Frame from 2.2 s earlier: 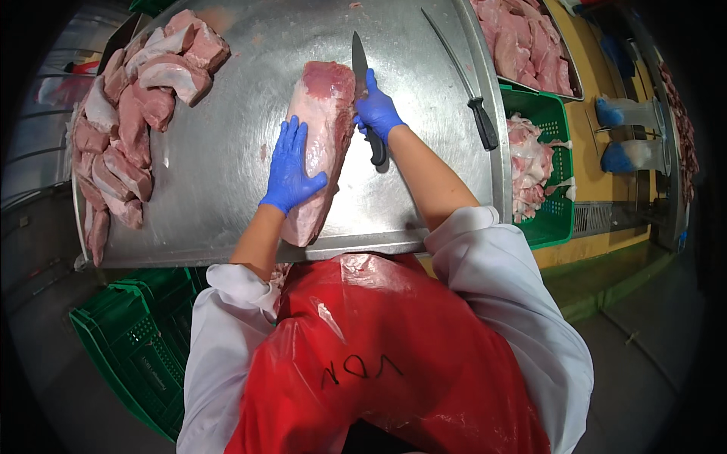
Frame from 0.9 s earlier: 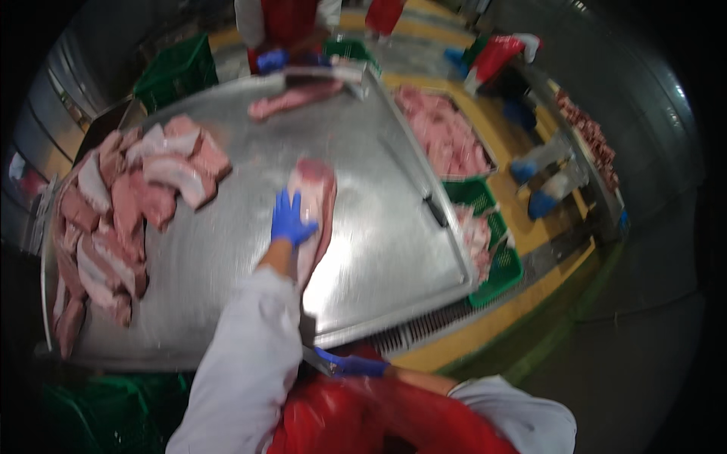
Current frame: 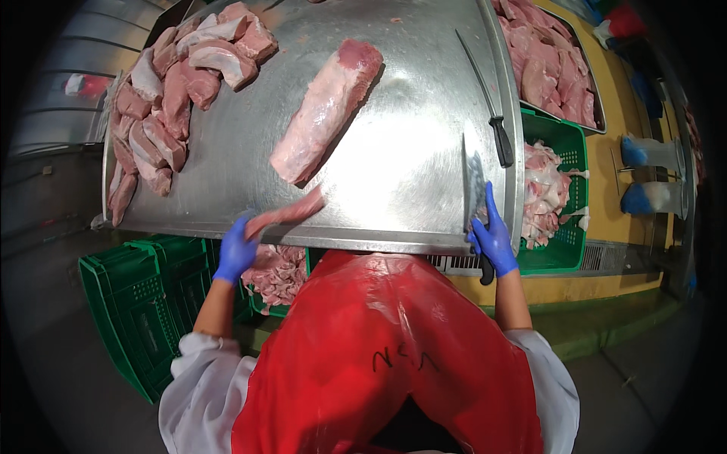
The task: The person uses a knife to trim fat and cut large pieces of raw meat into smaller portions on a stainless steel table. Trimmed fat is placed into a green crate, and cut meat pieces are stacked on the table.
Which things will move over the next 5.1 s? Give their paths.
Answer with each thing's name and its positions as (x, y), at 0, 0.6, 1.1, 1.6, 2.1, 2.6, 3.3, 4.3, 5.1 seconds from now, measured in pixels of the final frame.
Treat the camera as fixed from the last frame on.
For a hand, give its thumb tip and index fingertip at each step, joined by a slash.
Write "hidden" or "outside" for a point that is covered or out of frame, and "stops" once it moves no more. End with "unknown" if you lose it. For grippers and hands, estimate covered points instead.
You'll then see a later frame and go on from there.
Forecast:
black-handled butcher knife: (476, 212) (368, 57) (379, 105) (365, 142) (466, 148) (387, 99) (381, 106) (332, 136) (316, 168)
large pork loin: (326, 111) (327, 111) (322, 123) (321, 126) (312, 131) (303, 133) (302, 133) (315, 123) (297, 124)
wide strip of fat and meat: hidden hidden hidden hidden hidden hidden hidden (327, 76) (371, 74)
left hand: (255, 235)/(251, 218) (318, 158)/(292, 118) (283, 169)/(278, 129) (283, 169)/(279, 129) (369, 104)/(370, 100) (340, 109)/(335, 110) (332, 99)/(333, 107) (335, 78)/(338, 81) (360, 86)/(354, 91)
right hand: (474, 222)/(489, 184) (378, 66)/(370, 39) (372, 114)/(387, 82) (364, 153)/(377, 123) (457, 169)/(481, 141) (381, 115)/(397, 85) (377, 120)/(393, 87) (331, 144)/(339, 108) (315, 180)/(320, 147)

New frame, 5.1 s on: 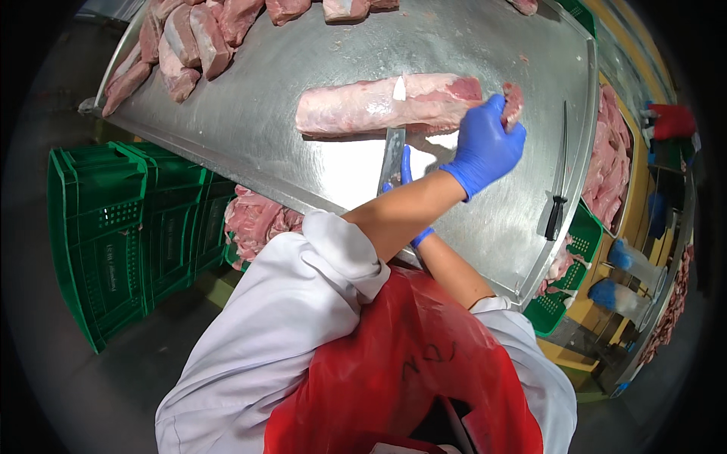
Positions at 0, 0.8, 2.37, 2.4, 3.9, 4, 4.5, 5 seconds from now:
black-handled butcher knife: (394, 153) (336, 108) (479, 237) (492, 238) (504, 244) (523, 266) (498, 154) (476, 121)
wide strip of fat and meat: (509, 106) (541, 86) (503, 187) (503, 187) (611, 258) (622, 286) hidden hidden
small meat trimming: hidden hidden (328, 131) (303, 141) hidden hidden hidden hidden
left hand: (516, 122)/(505, 121) (554, 101)/(542, 96) (324, 145)/(319, 127) (304, 155)/(300, 138) (606, 226)/(606, 221) (600, 210)/(601, 195) (362, 182)/(357, 179) (327, 152)/(317, 111)
right hand: (386, 165)/(410, 134) (323, 144)/(339, 119) (478, 256)/(491, 225) (488, 250)/(505, 222) (495, 260)/(519, 238) (512, 273)/(537, 259) (493, 168)/(515, 145) (469, 123)/(489, 103)

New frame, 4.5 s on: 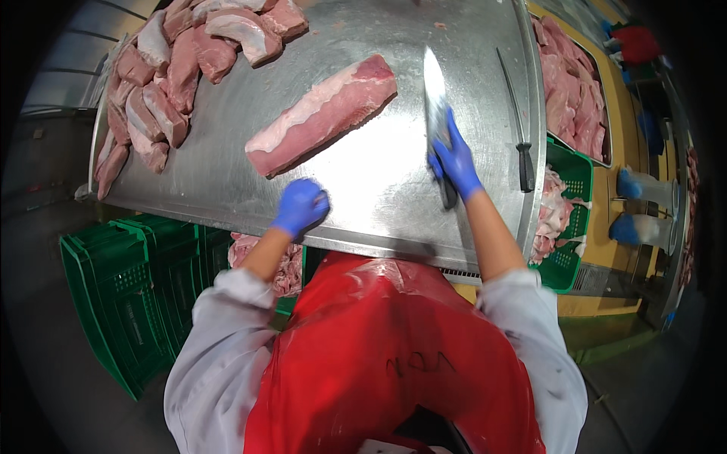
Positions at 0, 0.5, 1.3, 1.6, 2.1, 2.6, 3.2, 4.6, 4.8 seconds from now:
black-handled butcher knife: (438, 127) (409, 105) (390, 126) (451, 207) (380, 104) (372, 156) (349, 169) (453, 182) (496, 220)
large pork loin: (323, 116) (323, 117) (332, 135) (333, 135) (335, 134) (334, 141) (321, 141) (316, 136) (316, 136)
thin strip of fat and meat: hidden hidden hidden hidden hidden (357, 69) (336, 78) (350, 154) (324, 153)
left hand: (323, 199)/(318, 198) (282, 183)/(261, 151) (323, 172)/(312, 126) (368, 141)/(349, 105) (367, 83)/(361, 84) (364, 61)/(365, 63) (353, 42)/(350, 52) (352, 167)/(362, 154) (338, 145)/(337, 137)
right hand: (437, 143)/(453, 112) (401, 109)/(416, 83) (391, 139)/(404, 110) (451, 218)/(462, 177) (379, 115)/(385, 86) (369, 158)/(368, 126) (348, 166)/(347, 131) (445, 195)/(466, 163) (485, 228)/(513, 201)

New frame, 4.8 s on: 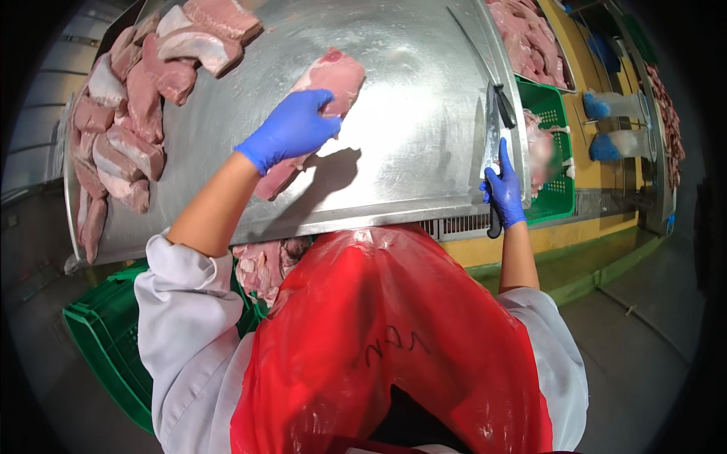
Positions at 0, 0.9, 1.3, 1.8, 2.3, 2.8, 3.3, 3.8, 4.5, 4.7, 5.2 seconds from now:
black-handled butcher knife: (493, 159) (453, 156) (408, 137) (340, 133) (312, 137) (370, 106) (312, 170) (290, 182) (345, 89) (351, 67) (373, 84)
large pork loin: (309, 123) (309, 123) (309, 123) (296, 131) (292, 128) (294, 122) (297, 123) (288, 127) (288, 138) (294, 128) (300, 132)
thin strip of fat and meat: (324, 131) (389, 100) (234, 277) hidden hidden hidden hidden hidden hidden hidden hidden
flat fat trimming: hidden hidden hidden (276, 145) (276, 145) (263, 150) (259, 134) (242, 143) (226, 281) hidden hidden
left hand: (336, 118)/(332, 113) (373, 97)/(366, 99) (234, 276)/(232, 275) (238, 173)/(242, 173) (240, 177)/(246, 173) (285, 126)/(273, 126) (261, 123)/(262, 129) (239, 132)/(238, 133) (213, 290)/(206, 287) (286, 189)/(250, 166) (301, 177)/(275, 140)
right hand: (485, 169)/(502, 138) (463, 175)/(455, 143) (421, 148)/(409, 113) (343, 142)/(328, 111) (323, 150)/(310, 115) (371, 124)/(373, 86) (303, 162)/(291, 137) (290, 180)/(275, 153) (341, 98)/(333, 69) (350, 72)/(344, 50) (370, 90)/(356, 67)

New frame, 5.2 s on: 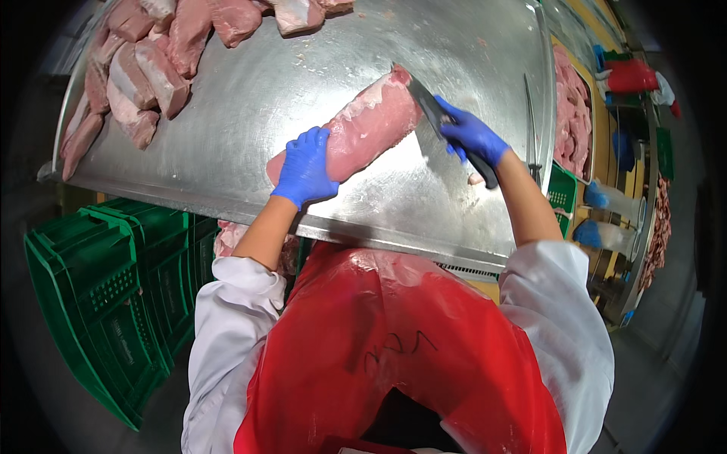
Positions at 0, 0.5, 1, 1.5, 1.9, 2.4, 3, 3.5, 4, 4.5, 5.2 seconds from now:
black-handled butcher knife: (444, 123) (496, 156) (409, 97) (412, 147) (413, 172) (360, 184) (394, 98) (402, 141) (389, 172) (387, 197) (482, 262)
large pork loin: (351, 133) (377, 135) (348, 140) (353, 145) (355, 148) (351, 148) (339, 154) (386, 181) (400, 171) (405, 153) (461, 189)
long fat trimming: hidden hidden (365, 96) (372, 87) (372, 85) (253, 175) hidden hidden hidden hidden hidden
short lean pork portion: hidden hidden hidden hidden hidden hidden hidden hidden hidden (357, 177) (423, 119)
left hand: (336, 179)/(326, 131) (418, 96)/(396, 75) (389, 75)/(383, 83) (386, 56)/(385, 62) (379, 47)/(382, 51) (206, 176)/(208, 169) (318, 186)/(300, 152) (347, 207)/(343, 190) (350, 203)/(345, 190) (344, 203)/(333, 176) (435, 180)/(438, 159)
right hand: (441, 128)/(435, 98) (494, 170)/(502, 136) (411, 104)/(411, 75) (420, 155)/(403, 119) (420, 177)/(404, 142) (368, 190)/(347, 154) (394, 100)/(397, 90) (408, 163)/(411, 147) (405, 204)/(405, 190) (401, 222)/(401, 211) (480, 282)/(480, 276)

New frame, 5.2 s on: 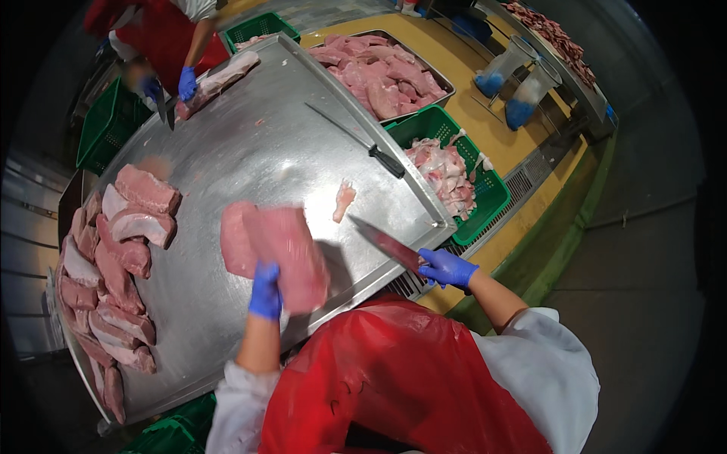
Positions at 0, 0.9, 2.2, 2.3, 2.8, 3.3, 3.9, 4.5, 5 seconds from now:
black-handled butcher knife: (407, 257) (469, 219) (401, 204) (387, 211) (425, 260) (392, 260) (264, 210) (285, 242) (322, 335)
curved fat-capped pork loin: (144, 225) (144, 225) (144, 225) (144, 225) (139, 225) (212, 270) (257, 250) (256, 247) (244, 246)
small pale fat scrap: (343, 201) (343, 201) (332, 146) (381, 148) hidden hidden hidden hidden hidden
short lean pork portion: (237, 239) (225, 270) hidden hidden hidden hidden hidden hidden hidden
left hand: (273, 265)/(283, 242) (223, 263)/(221, 256) (354, 154)/(354, 147) (333, 162)/(324, 150) (160, 210)/(145, 240) (240, 275)/(208, 267) (256, 233)/(239, 212) (246, 214)/(228, 199) (233, 210)/(217, 197)
right hand: (420, 271)/(419, 265) (477, 243)/(476, 243) (391, 204)/(391, 199) (380, 211)/(381, 208) (424, 279)/(426, 277) (393, 277)/(394, 272) (267, 214)/(257, 193) (280, 242)/(271, 216) (339, 344)/(319, 312)

